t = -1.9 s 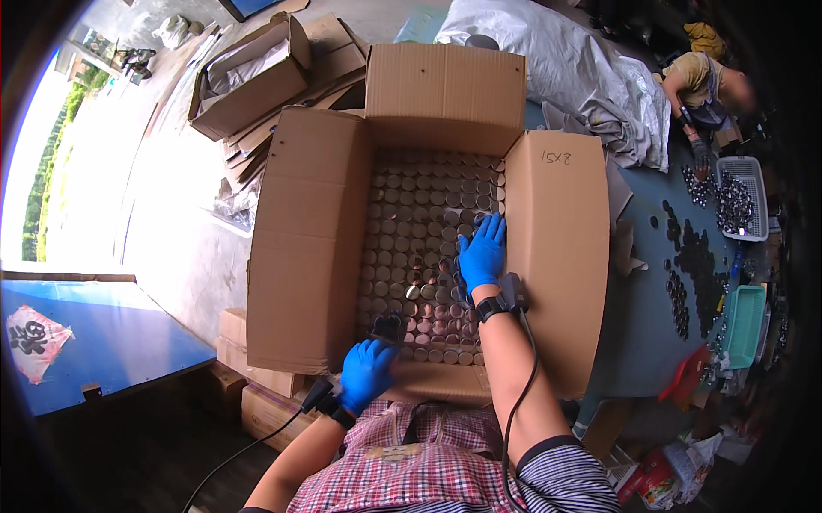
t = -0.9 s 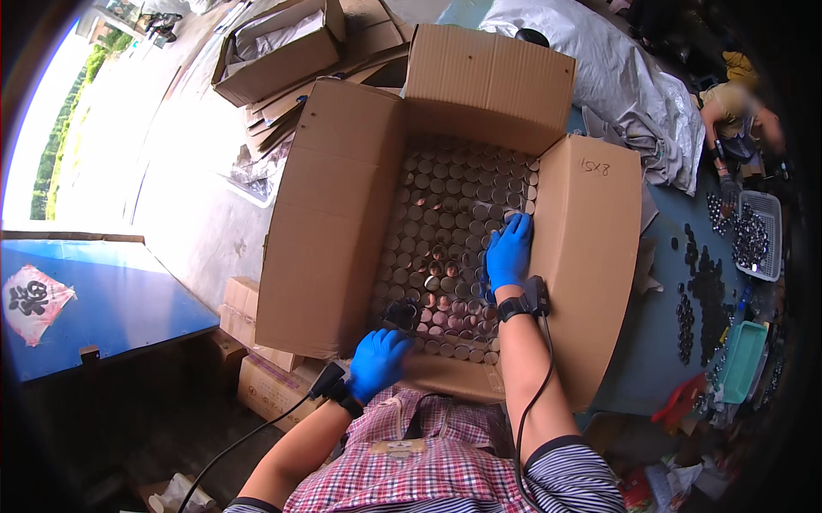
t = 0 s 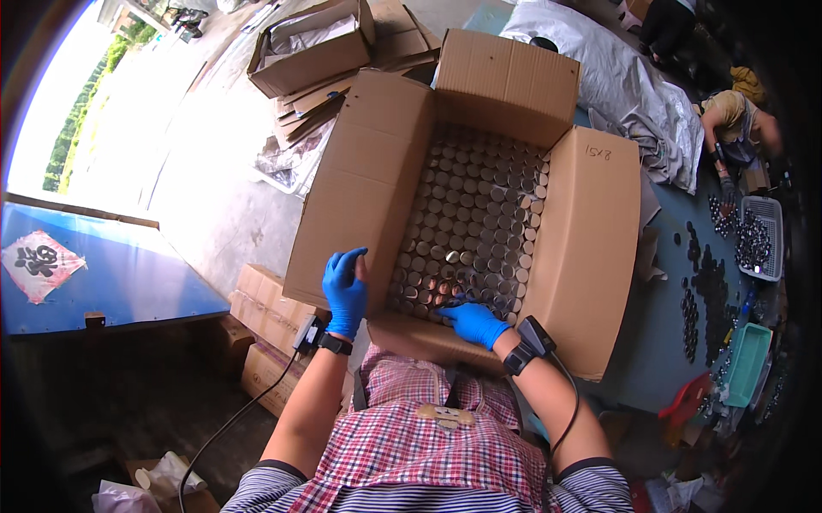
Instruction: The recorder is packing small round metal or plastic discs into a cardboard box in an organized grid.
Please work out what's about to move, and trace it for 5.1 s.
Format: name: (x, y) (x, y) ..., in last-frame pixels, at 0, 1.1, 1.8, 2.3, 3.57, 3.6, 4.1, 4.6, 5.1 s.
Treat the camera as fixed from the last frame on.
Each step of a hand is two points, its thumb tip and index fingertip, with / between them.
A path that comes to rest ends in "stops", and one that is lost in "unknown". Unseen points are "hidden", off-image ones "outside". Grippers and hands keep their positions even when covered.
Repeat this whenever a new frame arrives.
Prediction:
left hand: (361, 258)/(364, 252) (385, 243)/(391, 235) stops
right hand: (449, 318)/(438, 313) (436, 311)/(427, 305) (458, 319)/(448, 318) (489, 322)/(476, 326) (489, 323)/(481, 317) (488, 323)/(480, 317) (495, 306)/(487, 296) (496, 286)/(484, 272) (493, 269)/(480, 250)

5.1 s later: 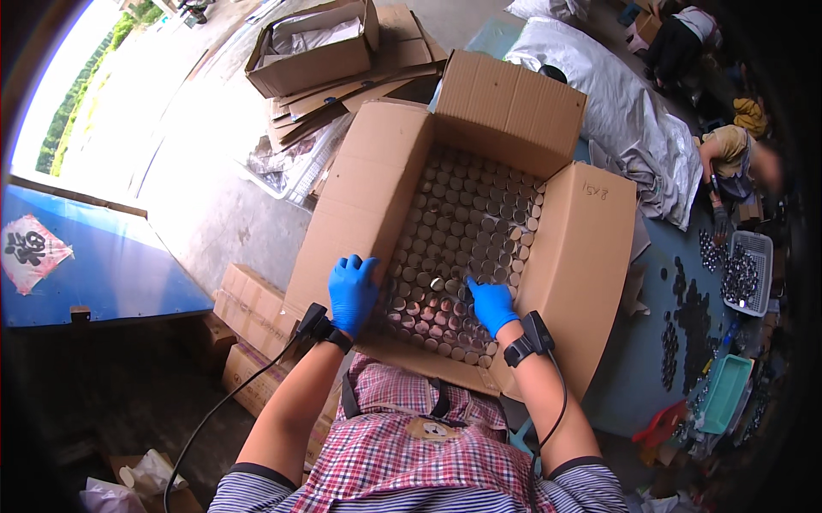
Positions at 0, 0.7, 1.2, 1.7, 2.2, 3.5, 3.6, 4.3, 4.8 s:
right hand: (478, 295)/(467, 275) (488, 260)/(479, 240) (495, 239)/(488, 221) (495, 214)/(492, 198) (500, 196)/(496, 178) (528, 291)/(562, 270) (528, 291)/(562, 270) (534, 291)/(562, 277) (554, 292)/(564, 288)

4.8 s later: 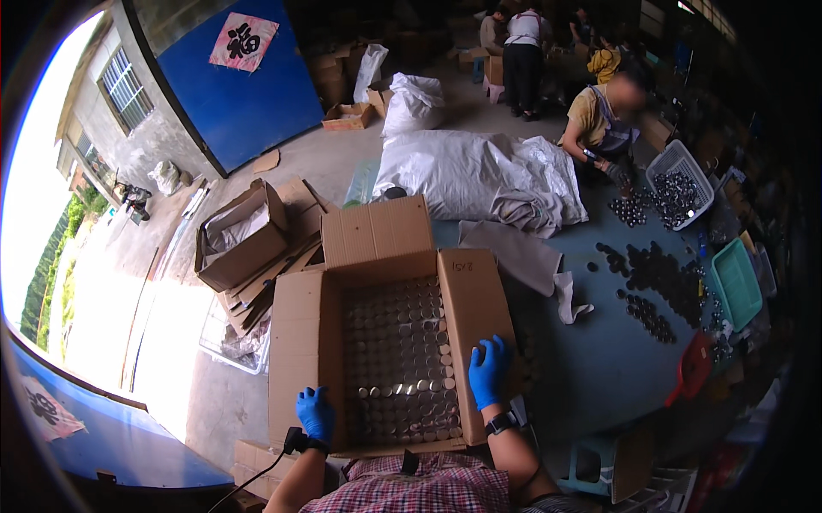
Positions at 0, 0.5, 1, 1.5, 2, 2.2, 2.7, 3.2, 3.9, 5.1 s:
left hand: (322, 400)/(325, 392) (322, 401)/(324, 392) (320, 401)/(325, 395) (321, 401)/(325, 393) (321, 401)/(326, 393) (321, 401)/(325, 392) (322, 401)/(325, 393) (324, 400)/(326, 395) (326, 401)/(328, 394) (382, 397)/(377, 380)
right hand: (476, 351)/(483, 343) (485, 352)/(482, 349) (478, 360)/(472, 352) (486, 361)/(482, 363) (469, 362)/(466, 362) (475, 361)/(472, 361) (493, 332)/(486, 323) outside/(579, 506) (398, 379)/(417, 362) (387, 400)/(374, 402)

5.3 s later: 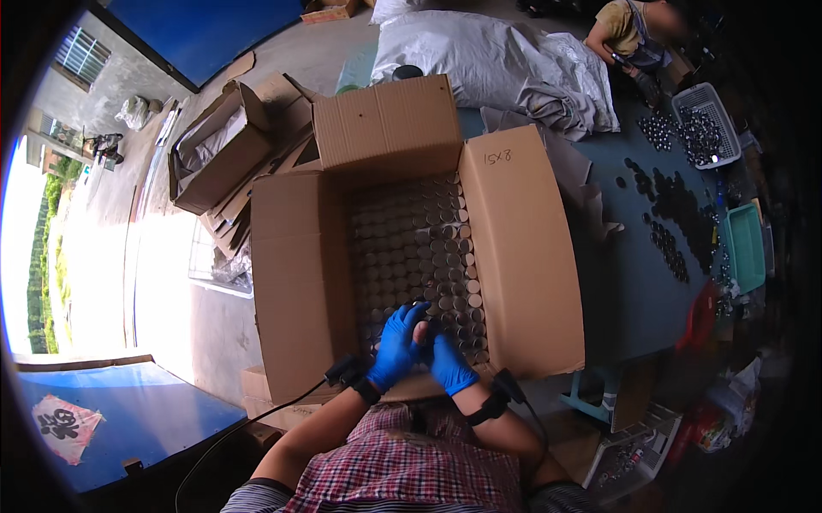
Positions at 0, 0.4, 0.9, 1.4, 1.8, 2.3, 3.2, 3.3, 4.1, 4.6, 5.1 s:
small bunch of shiny metal discs: (432, 333) (447, 348) (460, 331) (463, 326) (438, 333) (441, 333) (439, 332) (438, 329) (446, 328) (437, 323) (429, 323)
left hand: (425, 325)/(424, 304) (463, 278)/(465, 268) (467, 282)/(468, 269) (461, 269)/(467, 256) (457, 257)/(465, 242) (458, 265)/(467, 253) (457, 275)/(462, 266) (459, 272)/(465, 263) (450, 279)/(460, 273) (448, 283)/(458, 281) (439, 295)/(455, 286)
right hand: (429, 322)/(416, 324) (451, 346)/(452, 331) (469, 322)/(467, 316) (472, 321)/(462, 317) (447, 327)/(437, 325) (451, 327)/(438, 324) (444, 325)/(440, 318) (444, 324)/(439, 318) (452, 322)/(448, 320) (443, 319)/(436, 318) (434, 321)/(429, 320)

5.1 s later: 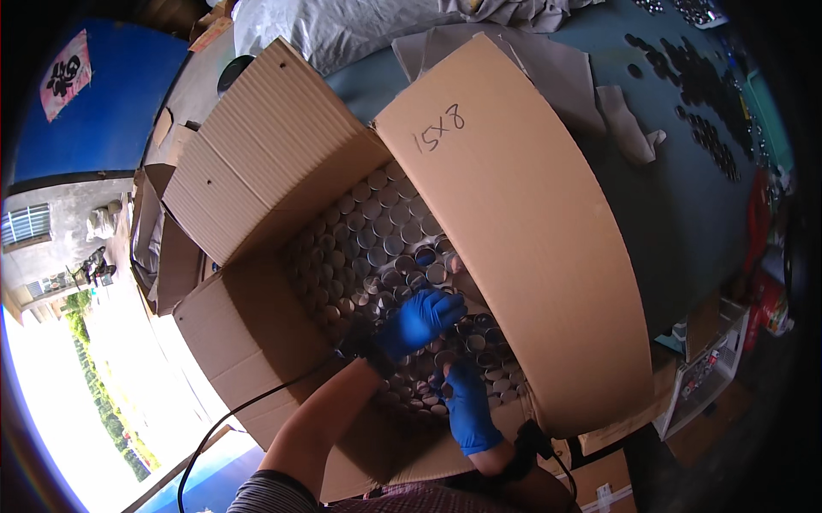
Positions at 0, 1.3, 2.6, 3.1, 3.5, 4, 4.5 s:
small bunch of shiny metal discs: (444, 371) (458, 344) (476, 307) (477, 302) (488, 339) hidden hidden
left hand: (446, 325)/(461, 309) (451, 331)/(461, 318) (461, 317)/(470, 294) (462, 323)/(469, 297) (462, 322)/(466, 307) (471, 310)/(472, 301) (478, 312)/(480, 296)
right hand: (448, 368)/(443, 363) (473, 331)/(462, 335) (487, 282)/(475, 295) (482, 281)/(473, 279) (484, 338)/(483, 319) (480, 282)/(482, 279) (490, 279)/(492, 278)

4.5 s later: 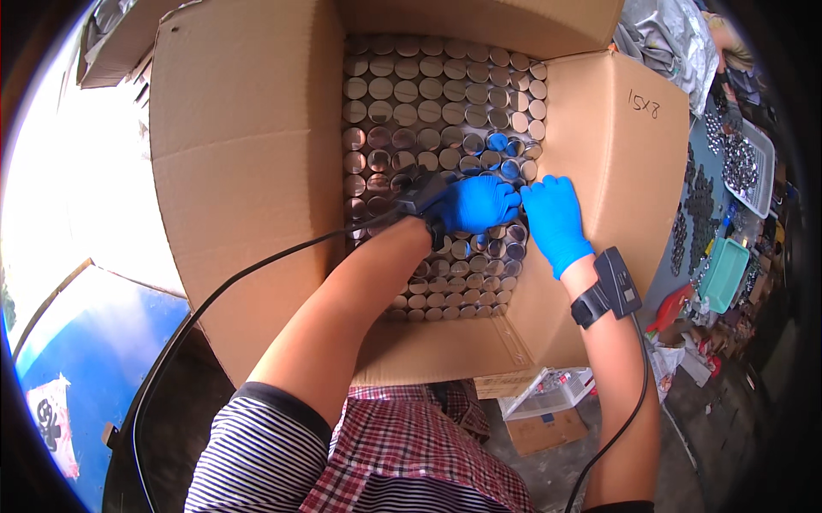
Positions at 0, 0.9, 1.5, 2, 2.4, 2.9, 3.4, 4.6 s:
right hand: (532, 204)/(531, 204) (524, 221)/(519, 211) (524, 214)/(524, 208) (524, 215)/(527, 206) (528, 207)/(529, 203) (528, 204)/(527, 200) (501, 252)/(516, 214) (483, 252)/(503, 220)

